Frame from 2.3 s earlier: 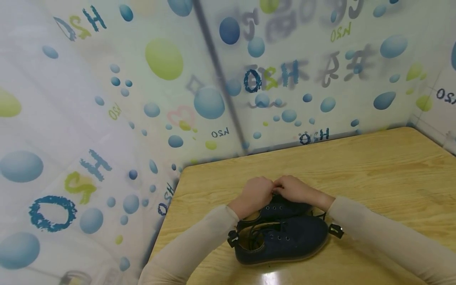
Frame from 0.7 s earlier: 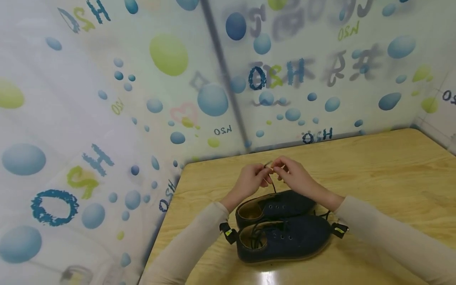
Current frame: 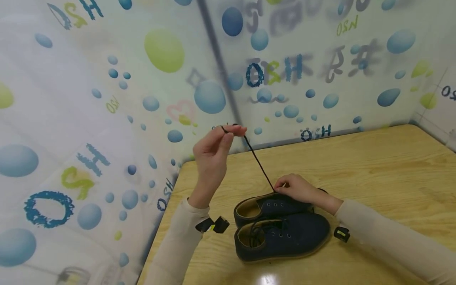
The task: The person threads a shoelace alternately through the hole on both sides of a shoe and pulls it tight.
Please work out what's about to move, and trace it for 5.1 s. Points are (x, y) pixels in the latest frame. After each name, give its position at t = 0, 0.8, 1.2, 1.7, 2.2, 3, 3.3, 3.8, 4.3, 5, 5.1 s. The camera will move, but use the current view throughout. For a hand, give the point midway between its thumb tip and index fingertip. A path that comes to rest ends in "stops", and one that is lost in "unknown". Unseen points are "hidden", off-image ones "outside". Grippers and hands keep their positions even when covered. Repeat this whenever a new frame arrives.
black shoelace: (259, 162) (272, 187) (271, 193) hidden hidden hidden (271, 192) (275, 190) (274, 193) (255, 189) (254, 188)
left hand: (230, 132) (265, 185) (263, 206) (269, 201) (268, 201) (274, 202) (266, 205) (276, 203) (271, 197) (235, 178) (230, 173)
right hand: (271, 190) (270, 198) (270, 201) (269, 202) (271, 203) (271, 204) (272, 203) (276, 200) (276, 202) stops

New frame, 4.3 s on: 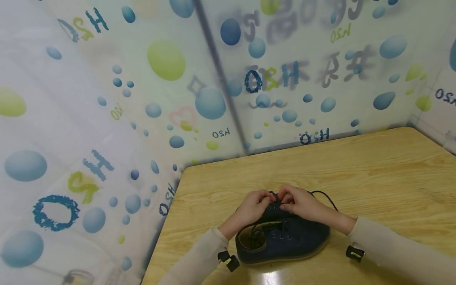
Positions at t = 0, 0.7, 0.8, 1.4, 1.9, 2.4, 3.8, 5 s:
black shoelace: (274, 195) (254, 191) (253, 189) (247, 204) (269, 199) (302, 189) (308, 170) (268, 197)
left hand: (270, 199) (235, 180) (230, 176) (232, 193) (254, 211) (263, 202) (256, 220) (262, 201)
right hand: (276, 204) (276, 206) (276, 206) (275, 206) (282, 203) (279, 180) (316, 140) (267, 193)

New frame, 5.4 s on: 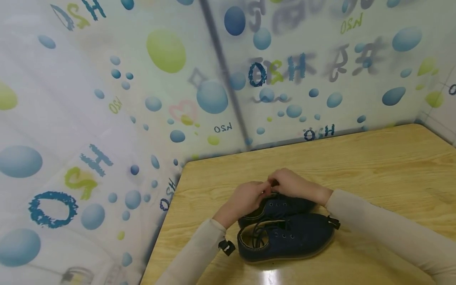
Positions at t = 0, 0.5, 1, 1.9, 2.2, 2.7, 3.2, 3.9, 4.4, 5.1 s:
black shoelace: (273, 190) (267, 192) (260, 193) (223, 201) (230, 213) (264, 207) (263, 208) (237, 203) (261, 194) (232, 220)
left hand: (264, 195) (271, 197) (253, 176) (195, 177) (232, 194) (261, 204) (266, 201) (271, 204) (253, 177) (242, 177)
right hand: (267, 191) (268, 191) (275, 187) (271, 192) (267, 204) (269, 207) stops

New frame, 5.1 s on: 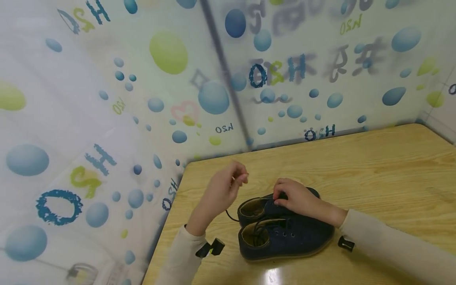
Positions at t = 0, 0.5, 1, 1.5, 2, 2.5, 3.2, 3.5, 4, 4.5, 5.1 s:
black shoelace: (232, 218) (258, 213) (261, 206) (262, 193) (253, 185) (244, 183) (263, 197) (267, 198) stops
left hand: (242, 176) (255, 204) (255, 208) (256, 193) (240, 173) (223, 152) (260, 197) (262, 202) (263, 201) (267, 197) (267, 199)
right hand: (271, 203) (271, 204) (270, 204) (271, 203) (271, 203) (271, 202) (266, 197) (266, 196) (266, 195) (268, 201) (270, 201)

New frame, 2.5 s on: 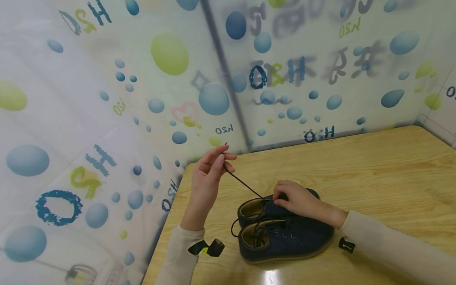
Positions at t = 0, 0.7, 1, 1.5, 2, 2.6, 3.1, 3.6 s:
black shoelace: (244, 184) (263, 198) (266, 199) (268, 197) (268, 198) (267, 198) (264, 189) hidden
left hand: (223, 153) (260, 198) (262, 203) (263, 202) (266, 198) (267, 200) (251, 172) unknown

